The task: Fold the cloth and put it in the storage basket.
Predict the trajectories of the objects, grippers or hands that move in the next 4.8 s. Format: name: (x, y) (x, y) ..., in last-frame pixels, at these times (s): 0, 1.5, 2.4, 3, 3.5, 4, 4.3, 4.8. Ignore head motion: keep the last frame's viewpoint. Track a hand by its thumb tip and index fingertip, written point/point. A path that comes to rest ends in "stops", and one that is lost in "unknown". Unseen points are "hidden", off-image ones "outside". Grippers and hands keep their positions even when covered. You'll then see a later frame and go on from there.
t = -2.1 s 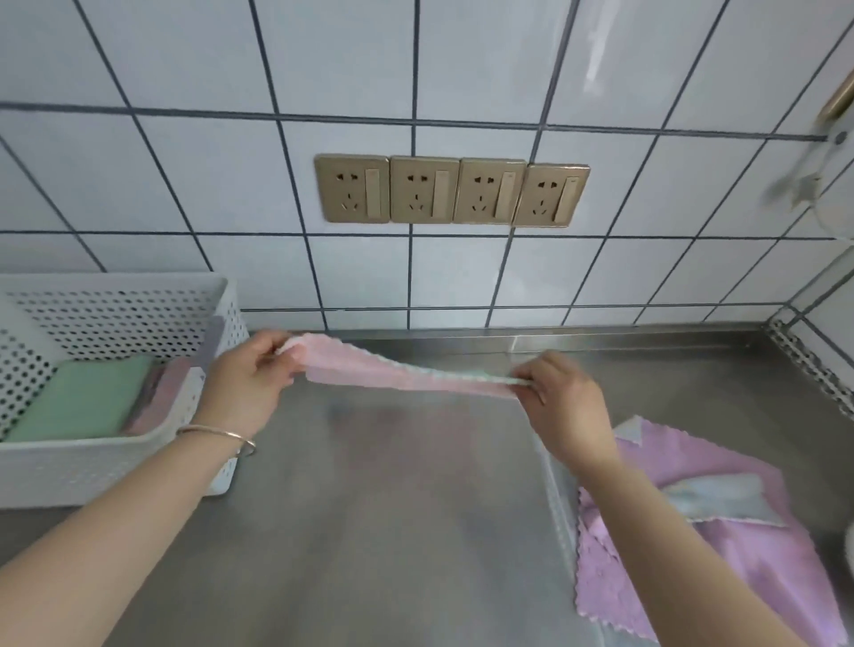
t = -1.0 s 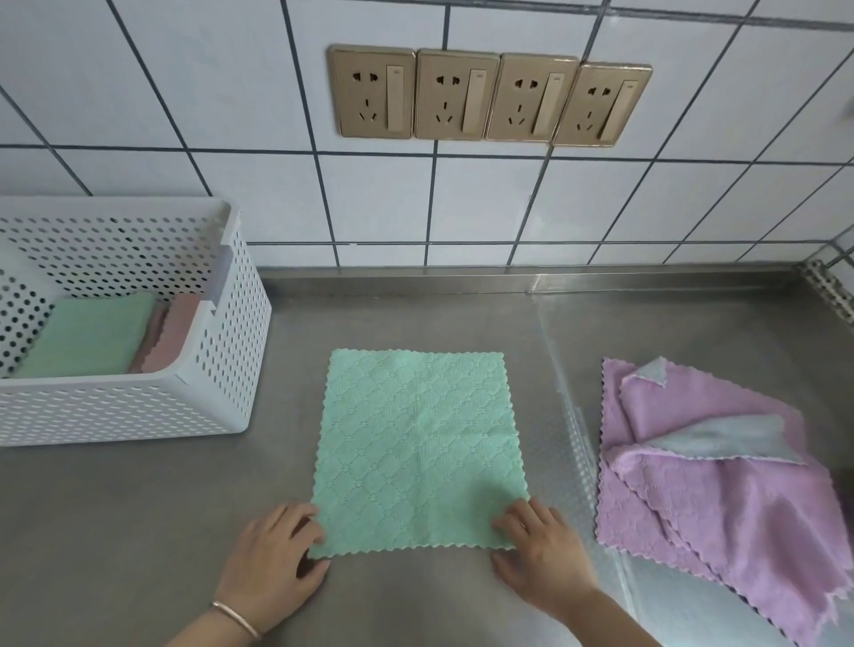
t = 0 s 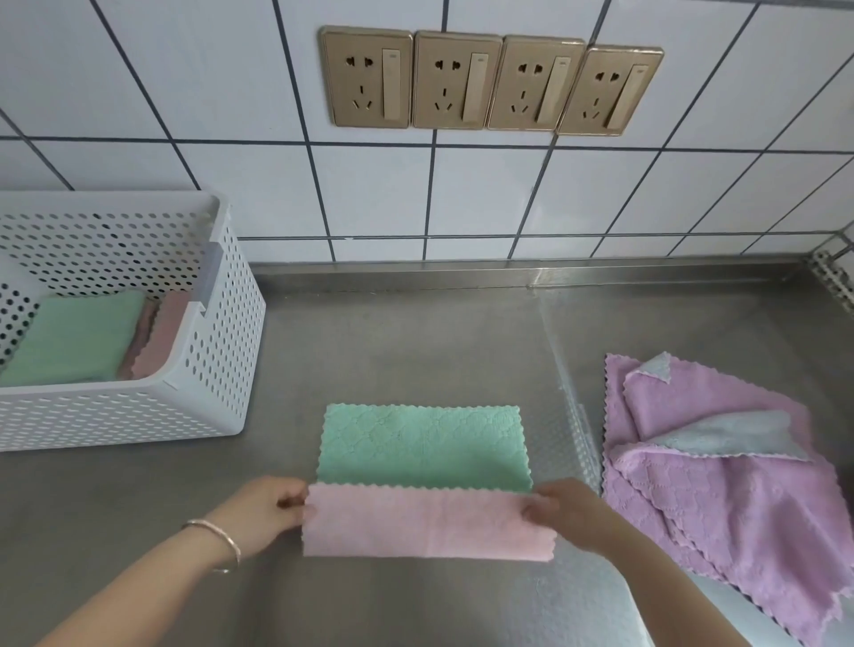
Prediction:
pink and green cloth: (426, 491) (425, 453) (393, 441) (372, 445) (361, 453) stops
left hand: (310, 510)/(288, 522) (425, 484)/(426, 446) (436, 413)/(426, 426) (340, 425)/(331, 415) (326, 439)/(315, 434) (322, 427)/(322, 435) (323, 426)/(316, 436) (328, 438)/(317, 442)
right hand: (527, 511)/(543, 523) (522, 473)/(542, 469) (416, 460)/(400, 447) (413, 490)/(398, 423) (400, 484)/(388, 418) (404, 486)/(392, 422) (400, 508)/(391, 467) (402, 465)/(386, 423)

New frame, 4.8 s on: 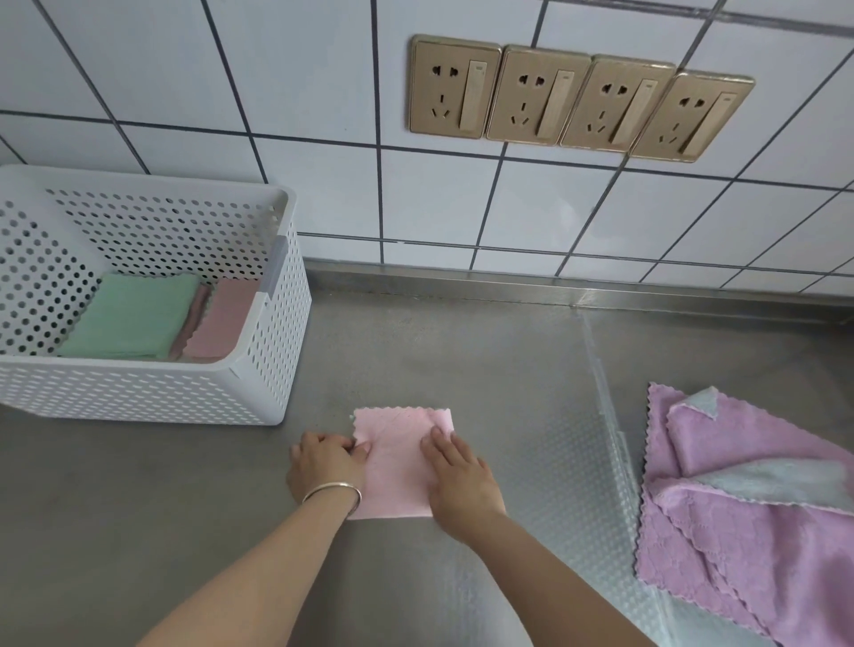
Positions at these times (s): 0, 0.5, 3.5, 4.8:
pink and green cloth: (399, 460) (422, 535) hidden hidden
purple and gray cloth: (763, 523) (763, 523) (802, 542) (663, 495)
left hand: (364, 439)/(351, 442) (381, 503)/(375, 513) (670, 500)/(671, 489) (651, 398)/(635, 411)
right hand: (437, 476)/(422, 431) (474, 514)/(479, 495) (711, 531)/(698, 512) (714, 437)/(720, 407)

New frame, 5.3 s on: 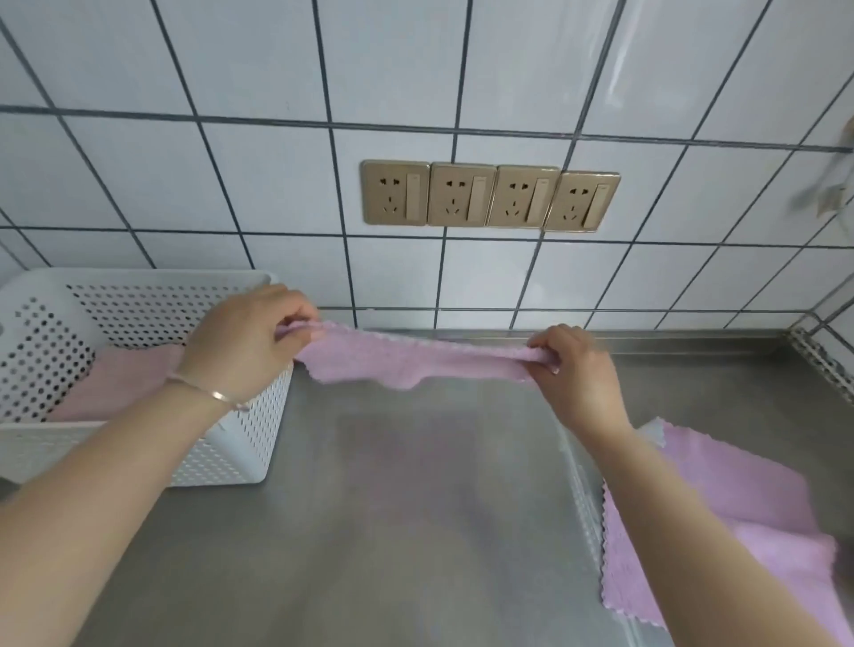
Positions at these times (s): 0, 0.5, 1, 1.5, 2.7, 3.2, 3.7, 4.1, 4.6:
purple and gray cloth: (420, 358) (407, 479) (406, 491) (408, 497) (409, 498) (403, 544) (412, 523) stops
left hand: (318, 327)/(312, 331) (312, 602)/(322, 570) (342, 518)/(339, 530) (329, 410)/(336, 427) (329, 598)/(355, 578) (299, 578)/(283, 601) (314, 482)/(319, 494) (311, 485)/(310, 491) (315, 488)/(306, 491)
right hand: (531, 358)/(531, 355) (505, 542)/(493, 538) (499, 541)/(491, 541) (487, 415)/(502, 417) outside/(481, 601) (505, 588)/(506, 591) (491, 486)/(490, 496) (485, 470)/(488, 482) (483, 470)/(491, 483)

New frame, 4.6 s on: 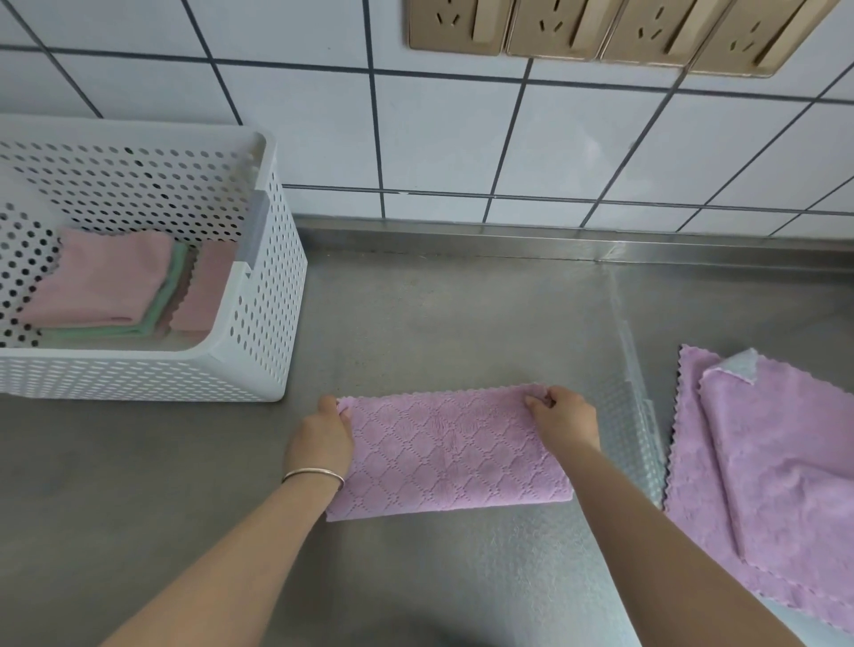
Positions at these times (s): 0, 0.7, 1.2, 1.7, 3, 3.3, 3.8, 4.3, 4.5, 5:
purple and gray cloth: (448, 451) (452, 447) (440, 461) (395, 452) (388, 454) (389, 456) (361, 449) outside (49, 190) (201, 277)
left hand: (341, 407)/(331, 407) (447, 488)/(442, 440) (484, 416)/(463, 399) (376, 410)/(384, 434) (374, 463)/(355, 421) (351, 473)/(320, 465) (311, 471)/(282, 457) outside (17, 176)/(19, 174) (186, 271)/(190, 270)
right hand: (534, 397)/(542, 413) (536, 451)/(568, 449) (518, 456)/(515, 453) (439, 502)/(440, 423) (404, 478)/(420, 426) (437, 456)/(442, 423) (418, 446)/(435, 455) (81, 147)/(104, 149) (177, 197)/(198, 172) (250, 263)/(272, 250)

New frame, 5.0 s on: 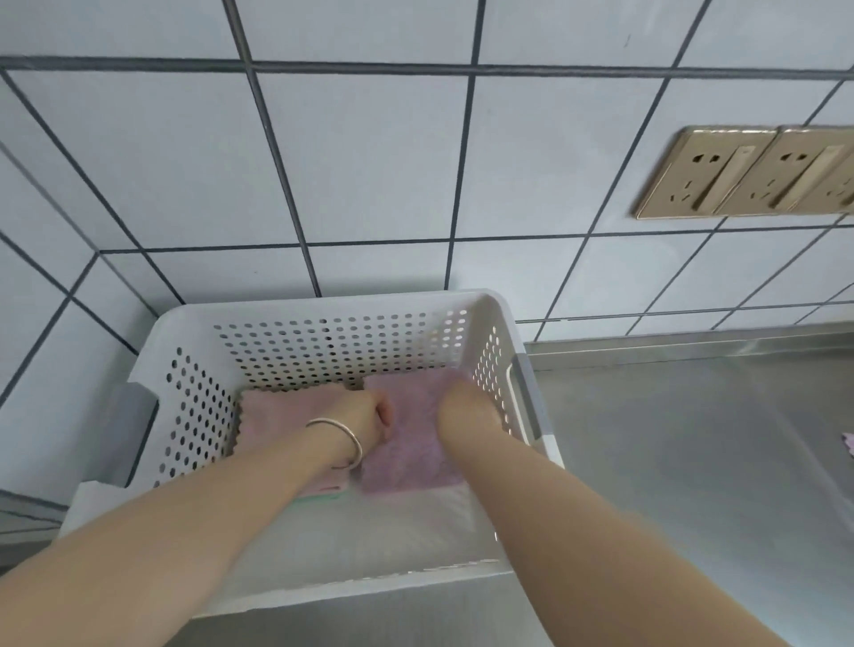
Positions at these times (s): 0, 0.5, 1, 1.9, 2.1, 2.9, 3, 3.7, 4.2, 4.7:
purple and gray cloth: (411, 431) (407, 430) hidden hidden hidden hidden hidden (426, 441) stops
purple and gray cloth: outside outside outside outside outside outside outside (853, 507) (750, 594) (725, 598)
left hand: (380, 424)/(390, 423) (373, 409)/(374, 408) (798, 446)/(780, 434) outside outside outside outside (642, 533)/(678, 532) outside (579, 513)/(563, 483)
right hand: (460, 411)/(462, 391) (435, 391)/(437, 386) (764, 444)/(754, 429) outside outside outside outside outside outside (765, 524)/(740, 492)

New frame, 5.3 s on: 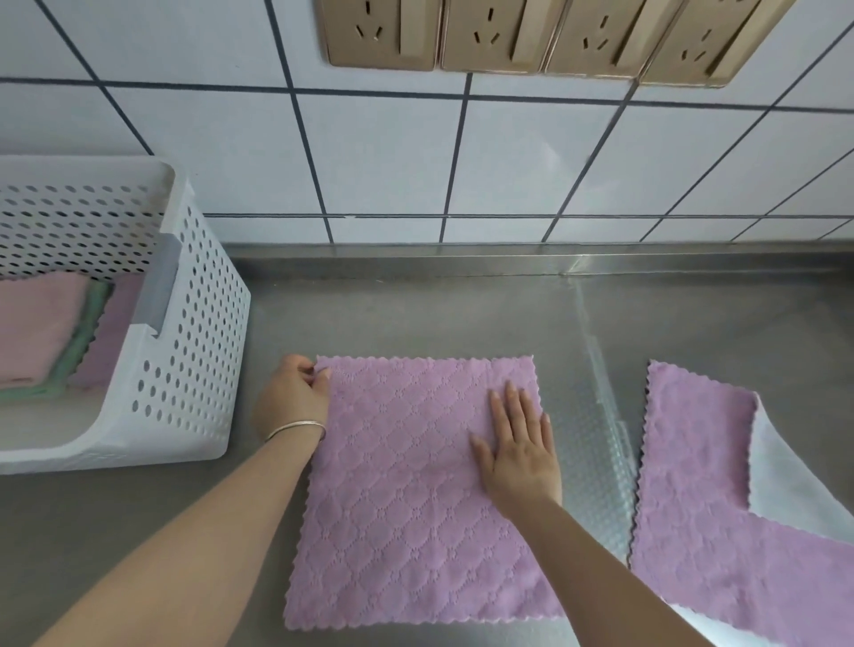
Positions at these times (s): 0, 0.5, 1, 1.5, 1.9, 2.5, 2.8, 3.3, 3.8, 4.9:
purple and gray cloth: (424, 480) (430, 485) (432, 491) (440, 508) (441, 468) (440, 454) (439, 458) (434, 460) (425, 461) (377, 460)
left hand: (319, 367)/(309, 369) (384, 561)/(394, 522) (333, 590)/(365, 569) (312, 563)/(305, 594) (324, 434)/(325, 436) (335, 410)/(319, 423) (357, 434)/(316, 410) (416, 505)/(401, 455) (466, 454)/(448, 416) (323, 439)/(311, 405)
right hand: (482, 436)/(498, 386) (473, 600)/(466, 562) (536, 618)/(495, 567) (557, 546)/(565, 562) (543, 434)/(535, 439) (536, 413)/(538, 419) (544, 426)/(585, 415) (538, 490)/(570, 485) (541, 482)/(546, 477) (420, 524)/(415, 440)

